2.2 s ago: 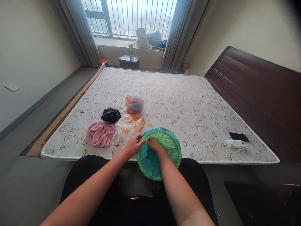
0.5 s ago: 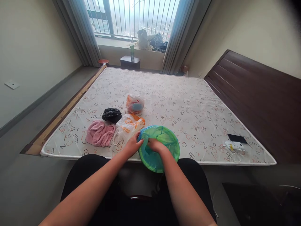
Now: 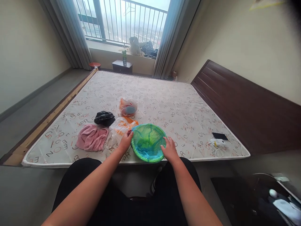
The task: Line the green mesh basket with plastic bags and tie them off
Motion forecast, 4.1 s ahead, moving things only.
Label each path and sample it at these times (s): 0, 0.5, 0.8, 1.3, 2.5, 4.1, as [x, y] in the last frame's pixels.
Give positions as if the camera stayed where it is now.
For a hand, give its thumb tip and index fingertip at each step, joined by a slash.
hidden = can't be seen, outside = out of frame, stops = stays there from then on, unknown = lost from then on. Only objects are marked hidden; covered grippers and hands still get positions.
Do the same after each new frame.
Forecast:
green mesh basket: [149, 143] [148, 142] [148, 142] [147, 142] [144, 141] [141, 136]
blue drawstring trash bag: [149, 146] [147, 144] [147, 144] [147, 144] [144, 145] [142, 140]
small filled orange translucent bag: [128, 107] [128, 107] [128, 107] [128, 107] [128, 107] [131, 100]
left hand: [133, 132]/[132, 130] [124, 148]/[122, 139] [125, 142]/[126, 139] [119, 128]/[120, 124] [117, 135]/[115, 134] [126, 98]/[124, 98]
right hand: [162, 144]/[163, 137] [162, 142]/[161, 139] [161, 142]/[160, 139] [160, 142]/[160, 138] [157, 142]/[157, 138] [155, 135]/[154, 131]

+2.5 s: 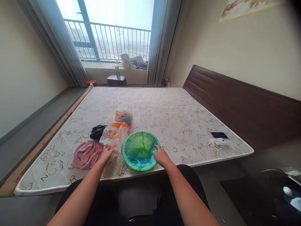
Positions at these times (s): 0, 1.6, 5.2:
green mesh basket: [142, 151] [137, 146] [132, 157]
blue drawstring trash bag: [141, 154] [138, 150] [133, 163]
small filled orange translucent bag: [124, 117] [126, 110] [124, 171]
left hand: [113, 148]/[111, 147] [120, 109]/[118, 110] [114, 158]/[113, 158]
right hand: [154, 150]/[155, 145] [151, 143]/[150, 139] [148, 159]/[149, 158]

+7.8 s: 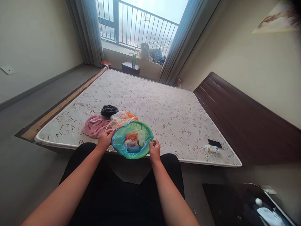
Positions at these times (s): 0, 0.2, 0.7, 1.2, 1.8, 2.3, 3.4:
blue drawstring trash bag: [132, 144] [133, 145] [130, 145] [132, 144] [137, 146] [134, 146] [140, 140]
left hand: [116, 131]/[116, 132] [115, 131]/[114, 131] [111, 129]/[111, 130] [116, 132]/[116, 133] [121, 133]/[120, 135] [127, 139]/[126, 140] [126, 140]/[126, 142]
right hand: [150, 140]/[151, 141] [150, 140]/[151, 141] [149, 140]/[150, 140] [152, 140]/[154, 140] [160, 141]/[159, 141] [142, 146]/[139, 144] [154, 137]/[151, 136]

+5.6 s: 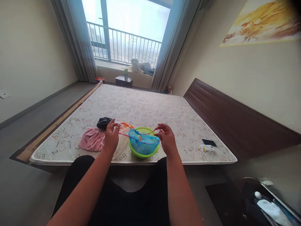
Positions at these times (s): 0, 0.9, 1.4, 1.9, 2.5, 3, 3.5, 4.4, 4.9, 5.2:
blue drawstring trash bag: [143, 143] [141, 148] [140, 147] [140, 146] [140, 145] [140, 147] [137, 146] [140, 149] stops
right hand: [159, 132]/[158, 125] [145, 131]/[143, 132] [140, 135]/[138, 134] [144, 134]/[142, 135] [147, 130]/[143, 133] [141, 136]/[138, 142] [138, 141]/[137, 147] [148, 141]/[144, 142] [143, 144]/[139, 143] [139, 145]/[134, 144]

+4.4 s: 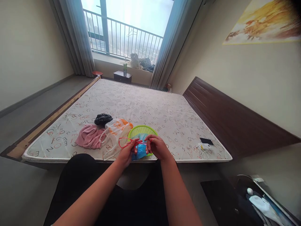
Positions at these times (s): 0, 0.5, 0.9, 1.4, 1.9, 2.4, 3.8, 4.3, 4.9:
left hand: [135, 140]/[139, 139] [131, 138]/[133, 140] [139, 142]/[141, 146] [140, 143]/[143, 146] [140, 143]/[142, 145] [139, 145]/[141, 145] [138, 144]/[141, 146] [139, 144]/[142, 146] [133, 141]/[135, 147]
right hand: [150, 140]/[145, 141] [144, 143]/[140, 142] [140, 144]/[135, 142] [139, 148]/[139, 147] [140, 149]/[138, 145] [141, 147]/[138, 143] [139, 147]/[135, 141] [140, 146]/[138, 135] [154, 135]/[157, 129]

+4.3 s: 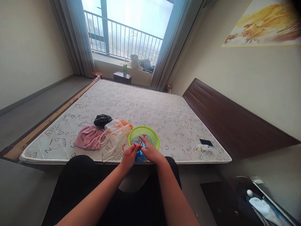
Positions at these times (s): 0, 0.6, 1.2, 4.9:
blue drawstring trash bag: [141, 149] [143, 147] [144, 146] [115, 119]
left hand: [139, 145]/[142, 148] [133, 142]/[135, 149] [128, 139]/[129, 145] [106, 135]/[106, 135]
right hand: [140, 148]/[138, 136] [154, 137]/[157, 130] [163, 138]/[162, 137] [152, 139]/[149, 138]

